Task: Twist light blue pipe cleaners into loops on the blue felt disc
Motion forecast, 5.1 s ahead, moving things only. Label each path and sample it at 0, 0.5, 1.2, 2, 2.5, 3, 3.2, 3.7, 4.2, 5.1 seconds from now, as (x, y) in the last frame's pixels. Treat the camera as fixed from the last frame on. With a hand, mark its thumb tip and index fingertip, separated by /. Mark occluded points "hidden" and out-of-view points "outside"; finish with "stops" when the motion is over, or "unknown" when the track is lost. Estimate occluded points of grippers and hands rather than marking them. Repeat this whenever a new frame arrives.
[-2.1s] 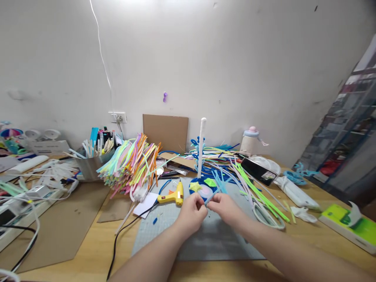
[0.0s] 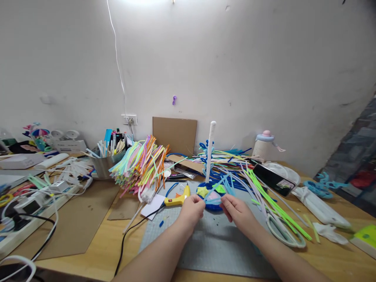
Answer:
light blue pipe cleaner: (213, 201) (213, 206) (215, 204) (215, 200) (215, 199) (214, 202) (217, 205) (211, 201) (213, 203) (219, 206)
left hand: (207, 205)/(202, 205) (213, 213)/(206, 212) (213, 217)/(211, 222) (211, 218)/(210, 221) (210, 216)/(211, 221) (210, 213)/(208, 219) (212, 217)/(214, 220) (208, 209)/(208, 215) (210, 213)/(208, 216) (213, 217)/(211, 223)
right hand: (222, 198)/(222, 208) (218, 212)/(213, 212) (221, 217)/(214, 217) (220, 218)/(214, 216) (218, 214)/(213, 216) (213, 207)/(211, 212) (213, 212)/(213, 215) (219, 214)/(212, 213) (218, 216)/(211, 215) (216, 215)/(217, 221)

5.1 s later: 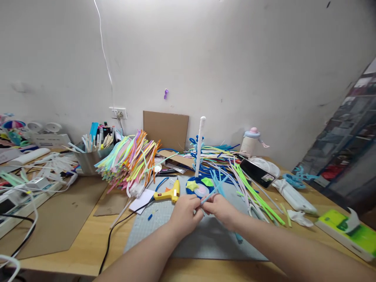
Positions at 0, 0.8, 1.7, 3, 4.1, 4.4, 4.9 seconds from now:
light blue pipe cleaner: (206, 199) (199, 198) (202, 199) (200, 197) (201, 196) (201, 197) (203, 207)
left hand: (199, 209)/(198, 214) (192, 201)/(193, 206) (196, 204)/(196, 208) (192, 200)/(188, 204) (200, 197)/(199, 200) (207, 200)/(201, 202) (186, 188)/(173, 176)
right hand: (203, 207)/(204, 213) (211, 202)/(205, 202) (211, 191)/(209, 195) (211, 195)/(217, 206) (204, 196)/(204, 198) (206, 195)/(205, 197) (204, 200)/(205, 204)

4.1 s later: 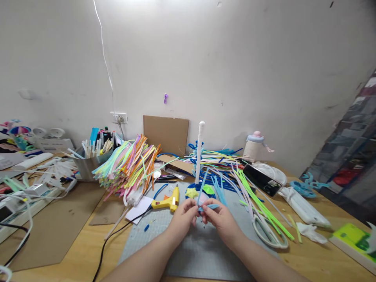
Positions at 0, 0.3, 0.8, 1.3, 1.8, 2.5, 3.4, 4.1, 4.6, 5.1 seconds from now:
light blue pipe cleaner: (201, 206) (201, 207) (202, 219) (206, 224) (207, 226) (198, 206) (208, 220) (206, 227) (205, 228) (204, 222)
left hand: (199, 207)/(198, 210) (207, 211)/(200, 213) (184, 197)/(171, 184) (209, 213)/(203, 216) (206, 211)/(202, 216) (201, 207)/(196, 205) (206, 218)/(203, 215) (206, 215)/(201, 214) (206, 214)/(199, 217) (203, 210)/(196, 210)
right hand: (204, 206)/(204, 208) (206, 205)/(205, 207) (204, 211)/(205, 216) (206, 218)/(209, 224) (204, 216)/(207, 220) (204, 210)/(205, 214) (208, 207)/(208, 220) (202, 212)/(204, 222) (203, 217)/(203, 227) (204, 213)/(208, 224)

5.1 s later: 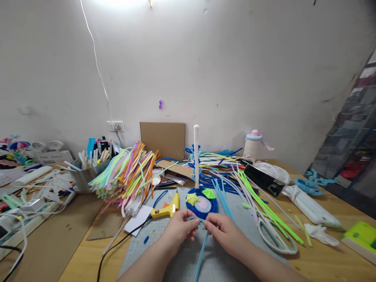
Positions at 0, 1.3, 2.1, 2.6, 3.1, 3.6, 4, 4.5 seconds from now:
light blue pipe cleaner: (205, 231) (204, 227) (201, 234) (205, 214) (202, 216) (211, 229) (209, 229) (212, 232)
right hand: (204, 222)/(209, 233) (207, 213)/(206, 226) (202, 219)/(203, 232) (216, 212)/(210, 223) (207, 215)/(207, 220) (207, 219)/(210, 226) (205, 219)/(208, 225) (205, 218)/(207, 223)

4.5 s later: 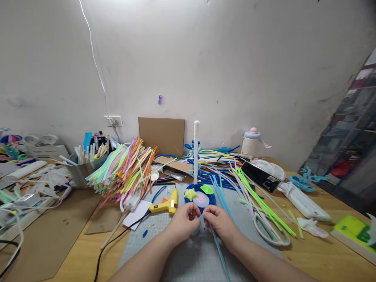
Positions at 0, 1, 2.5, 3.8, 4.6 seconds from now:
light blue pipe cleaner: (210, 226) (208, 227) (200, 219) (175, 168) (201, 201)
left hand: (202, 221)/(201, 217) (199, 221)/(202, 221) (193, 202)/(191, 204) (171, 171)/(175, 168) (193, 193)/(197, 203)
right hand: (203, 212)/(205, 217) (202, 212)/(205, 219) (205, 212)/(207, 220) (195, 224)/(184, 240) (205, 202)/(202, 207)

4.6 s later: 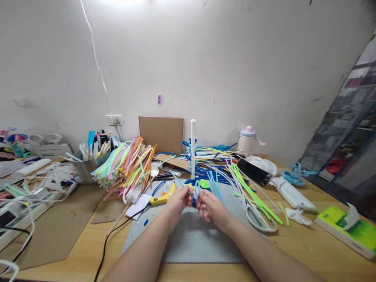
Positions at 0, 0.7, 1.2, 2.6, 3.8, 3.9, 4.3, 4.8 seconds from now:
light blue pipe cleaner: (196, 192) (199, 196) (198, 196) (196, 201) (199, 203) stops
left hand: (189, 185)/(193, 193) (200, 197)/(198, 199) (196, 193)/(194, 196) (193, 193)/(193, 194) (195, 194)/(193, 197) (194, 194)/(193, 196) (197, 198)/(195, 197) (198, 198)/(195, 197)

